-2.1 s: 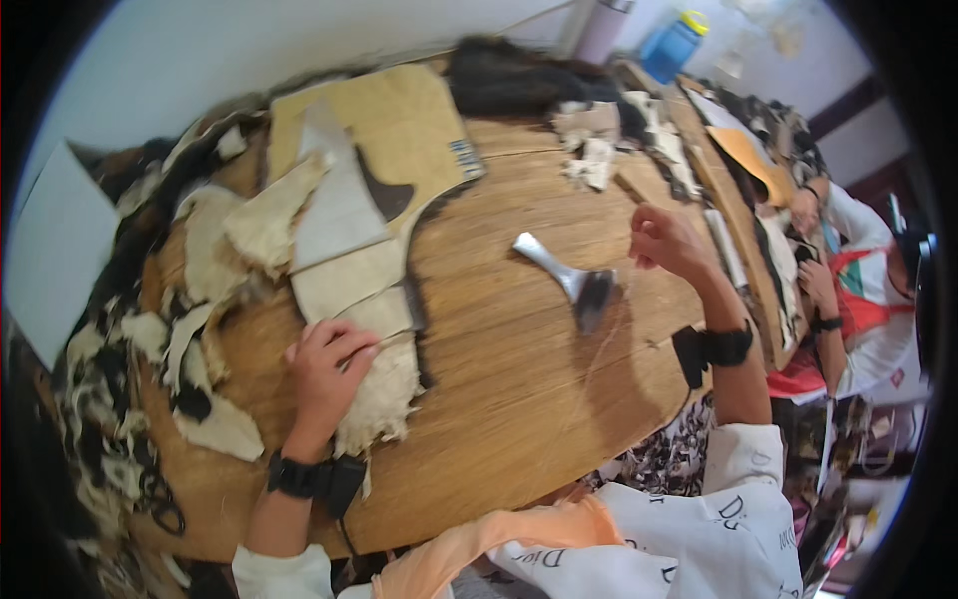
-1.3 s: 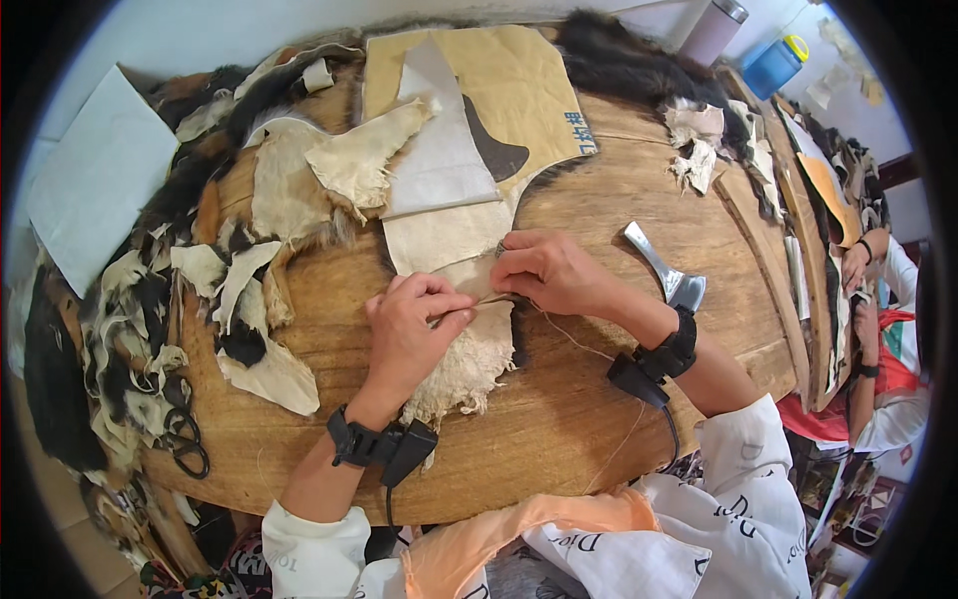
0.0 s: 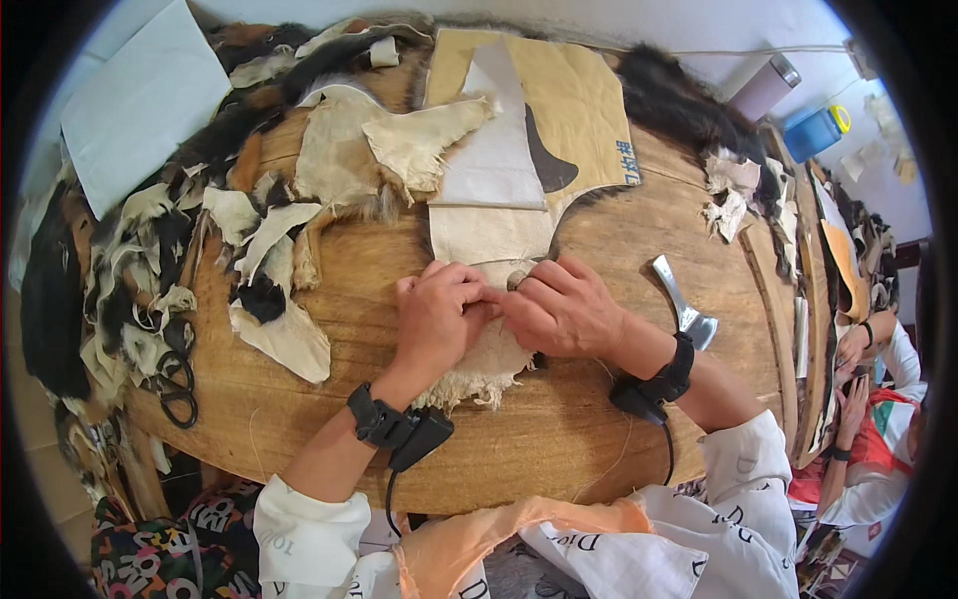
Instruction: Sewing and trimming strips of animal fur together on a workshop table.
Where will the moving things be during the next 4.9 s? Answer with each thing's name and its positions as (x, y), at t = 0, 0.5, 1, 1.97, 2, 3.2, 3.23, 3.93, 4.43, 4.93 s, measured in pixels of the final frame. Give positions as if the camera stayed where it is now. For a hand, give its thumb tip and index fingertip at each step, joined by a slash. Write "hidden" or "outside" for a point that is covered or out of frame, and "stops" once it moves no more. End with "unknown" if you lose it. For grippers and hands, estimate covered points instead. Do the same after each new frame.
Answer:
needle and thread: (602, 367) (604, 284) (618, 280) (620, 348) (627, 354) (575, 383) (575, 383) (572, 381) (588, 379) (573, 392)
ragged cream fur piece: (482, 364) (486, 354) (481, 355) (483, 357) (483, 357) (488, 359) (489, 360) (495, 361) (490, 358) (518, 330)
left hand: (489, 308)/(493, 302) (489, 310)/(504, 295) (488, 311)/(500, 298) (493, 317)/(502, 303) (494, 317)/(502, 303) (500, 305)/(501, 293) (500, 304)/(501, 293) (506, 306)/(507, 302) (497, 295)/(490, 294) (523, 376)/(528, 354)
right hand: (524, 317)/(504, 294) (722, 242)/(709, 237) unknown

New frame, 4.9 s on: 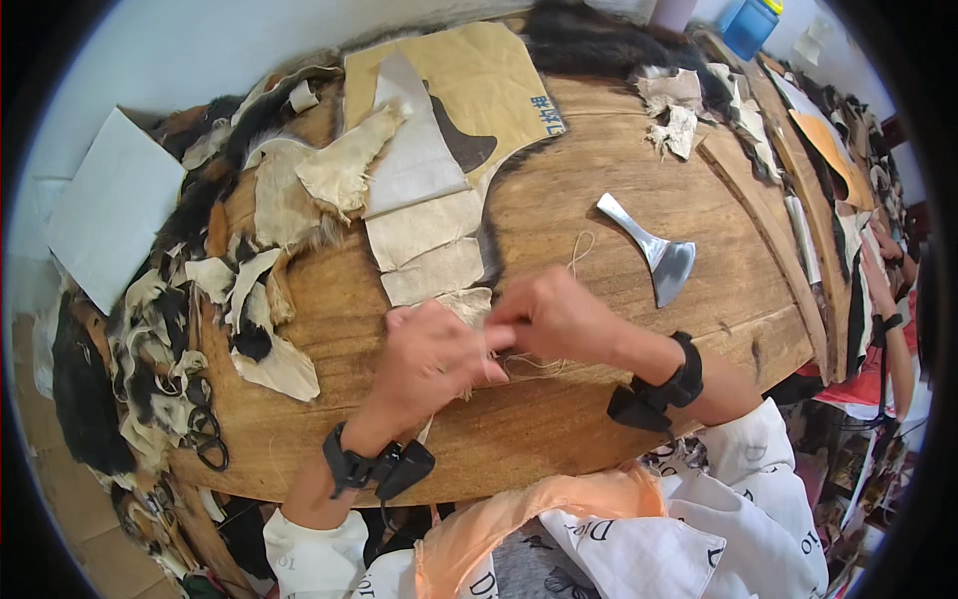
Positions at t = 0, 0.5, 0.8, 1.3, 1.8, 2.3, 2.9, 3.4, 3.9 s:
needle and thread: (539, 356) (591, 350) (597, 319) (581, 285) (569, 272) (576, 275) (577, 274) (542, 321) (538, 322)
ragged cream fur piece: (467, 310) (459, 342) (456, 349) (456, 349) (452, 359) (447, 359) (446, 353) (451, 342) (449, 342)
left hand: (483, 352)/(484, 329) (447, 283)/(448, 281) (496, 303)/(495, 300) (444, 293)/(441, 279) (414, 323)/(401, 316) (403, 322)/(393, 310) (415, 314)/(416, 300) stops
right hand: (501, 336)/(488, 333) (679, 386)/(667, 385) (695, 342)/(681, 338) (600, 340)/(613, 332) (440, 310)/(438, 291) (443, 312)/(434, 291) (444, 307)/(444, 289) (446, 280)/(433, 265) (445, 280)/(445, 276)

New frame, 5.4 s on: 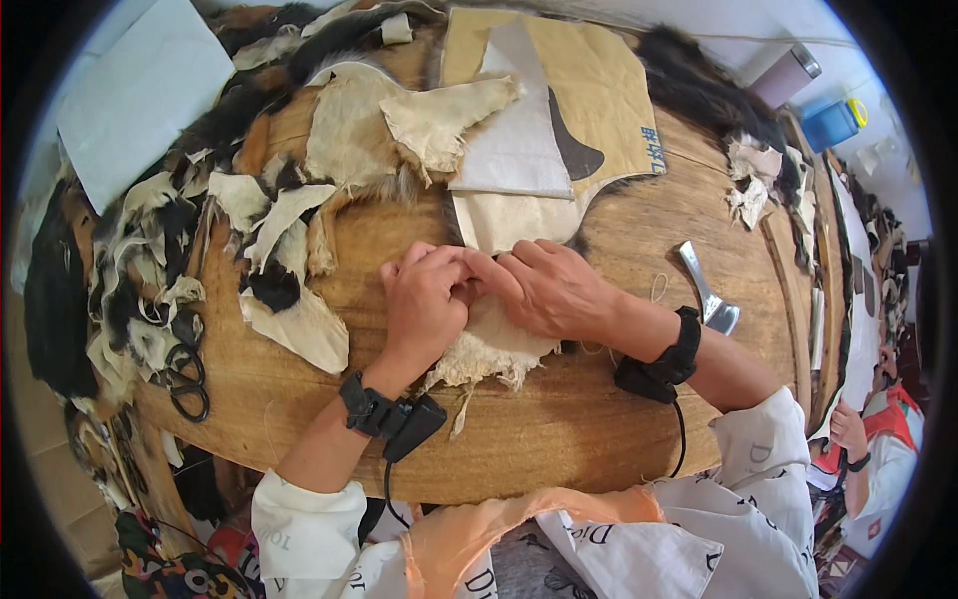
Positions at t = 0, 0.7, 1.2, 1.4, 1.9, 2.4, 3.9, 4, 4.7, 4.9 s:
needle and thread: (614, 337) (603, 305) (631, 297) (625, 333) (651, 298) (640, 331) (667, 329) (672, 334) (664, 331) (675, 329)
ragged cream fur piece: (493, 344) (508, 331) (507, 332) stops
left hand: (476, 286)/(479, 277) (478, 286)/(478, 279) (477, 287)/(482, 281) (476, 304)/(485, 286) (475, 307)/(485, 288) (474, 306)/(483, 288) (477, 279)/(470, 280) (476, 279)/(470, 279) (479, 292)/(473, 285) (478, 289)/(471, 289)
right hand: (506, 300)/(485, 258) (666, 241)/(655, 227) unknown

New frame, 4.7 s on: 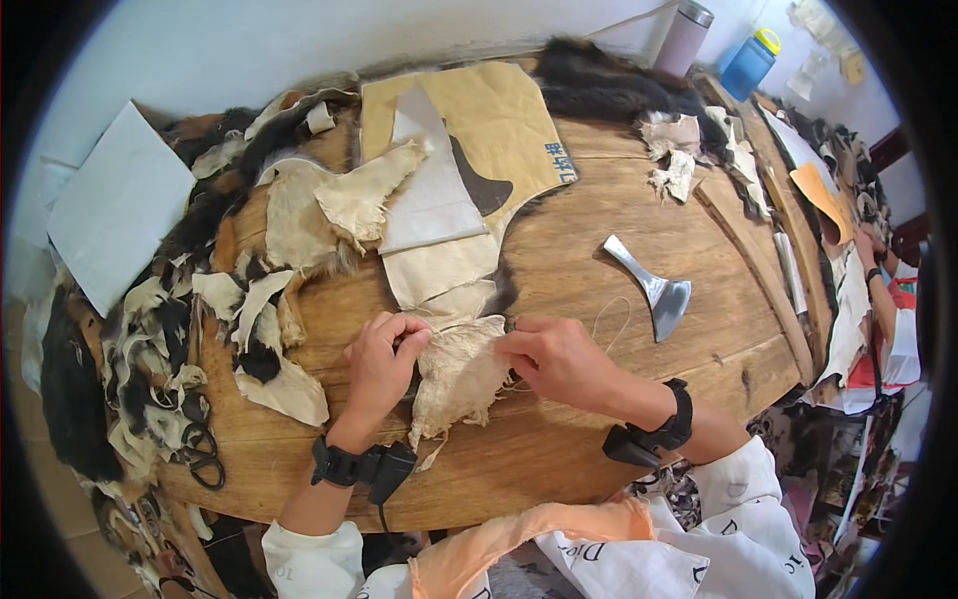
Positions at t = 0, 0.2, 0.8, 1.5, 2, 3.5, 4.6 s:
silver fan-bladed fur knife: (653, 286) (653, 286) (653, 286) (653, 286) (653, 286) (696, 307) (593, 329)
needle and thread: (603, 326) (608, 322) (527, 385) hidden hidden hidden hidden
tan paper pattern with white underside: (454, 157) (454, 157) (454, 157) (454, 157) (454, 157) (448, 163) (449, 256)
ragged cream fur piece: (458, 371) (459, 371) (463, 370) (453, 375) (478, 369) (443, 387) (443, 387)
left hand: (427, 335)/(424, 330) (427, 333)/(424, 334) (447, 354)/(447, 356) (425, 329)/(424, 317) (473, 363)/(480, 324) (399, 186)/(394, 172) (453, 445)/(467, 421)
right hand: (512, 358)/(505, 354) (524, 379)/(512, 376) (566, 398)/(548, 398) (793, 262)/(795, 267) (706, 258)/(703, 253) (686, 311)/(693, 292) (578, 323)/(577, 315)

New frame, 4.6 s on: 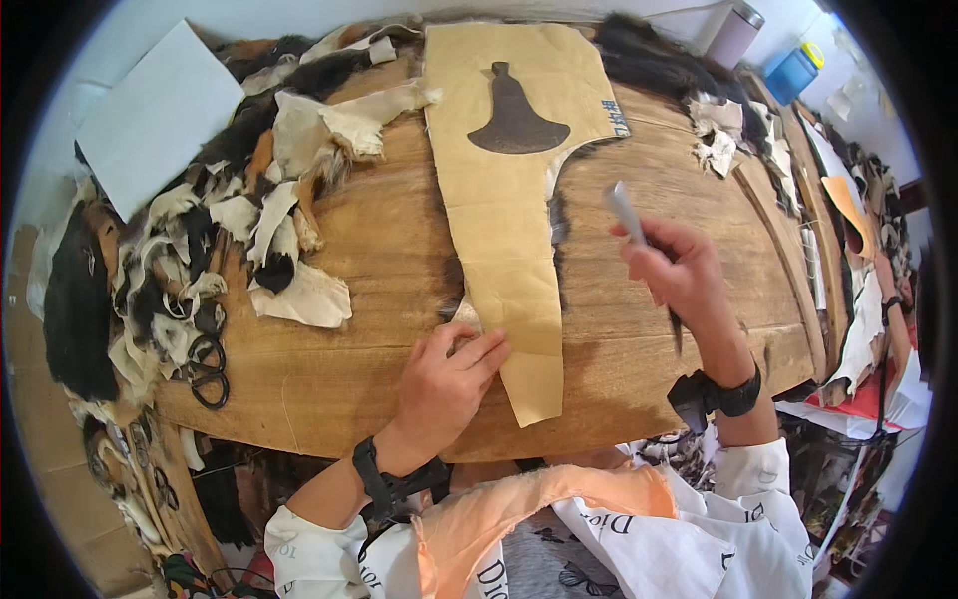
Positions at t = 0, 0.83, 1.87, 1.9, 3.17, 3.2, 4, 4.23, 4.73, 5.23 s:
silver fan-bladed fur knife: (647, 255) (518, 297) (517, 326) (516, 324) (512, 285) (513, 284) (667, 277) (672, 287) (683, 269) (487, 267)
tan paper pattern with white underside: (506, 180) (503, 180) (503, 180) (503, 180) (503, 180) (503, 180) (503, 180) (500, 180) (491, 114) (514, 108)
ragged cream fur piece: (467, 314) (474, 309) (470, 311) (469, 311) hidden hidden hidden hidden (564, 276) (564, 276)
thin triangular hide offcut: hidden hidden hidden hidden (463, 318) (461, 318) (415, 307) stops
left hand: (485, 373)/(504, 346) (466, 358)/(472, 328) (456, 335)/(468, 327) (457, 335)/(468, 327) (441, 331)/(447, 325) (439, 331)/(445, 325) (459, 362)/(527, 314) (478, 365)/(530, 320) (336, 111)/(313, 86) (539, 302)/(535, 289)
right hand: (628, 256)/(626, 250) (499, 293)/(486, 289) (492, 327)/(491, 312) (491, 326)/(490, 312) (487, 297)/(486, 288) (487, 296)/(485, 287) (638, 270)/(655, 278) (650, 288)/(662, 287) (656, 277)/(674, 274) (548, 301)/(548, 271)

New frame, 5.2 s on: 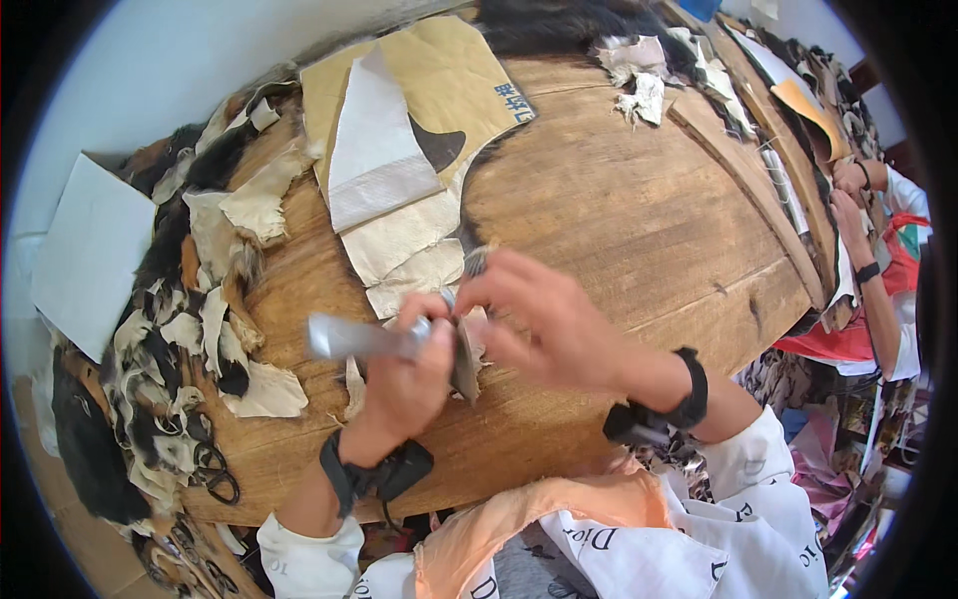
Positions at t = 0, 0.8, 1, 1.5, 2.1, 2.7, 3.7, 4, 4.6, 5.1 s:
silver fan-bladed fur knife: (397, 341) (418, 317) (422, 318) (420, 320) (386, 314) (478, 189) (380, 336) (387, 331) (455, 299) (456, 296)
ragged cream fur piece: (467, 341) (459, 355) (459, 360) (458, 368) (466, 388) (466, 388) (442, 370) (445, 373) (425, 354) (424, 360)
frayed fur offcut: hidden hidden hidden hidden hidden hidden hidden hidden (482, 370) (447, 433)
left hand: (469, 351)/(462, 336) (448, 303)/(454, 305) (458, 308)/(459, 306) (470, 304)/(459, 303) (473, 319)/(462, 294) (416, 403)/(417, 398) (427, 391)/(426, 392) (426, 390)/(422, 390) (473, 404)/(467, 404) (399, 457)/(394, 455)
right hand: (469, 356)/(460, 326) (488, 285)/(494, 279) (488, 284)/(491, 278) (493, 284)/(494, 277) (420, 353)/(405, 304) (437, 212)/(422, 246) (407, 378)/(403, 376) (415, 373)/(410, 373) (474, 338)/(459, 347) (485, 344)/(480, 340)

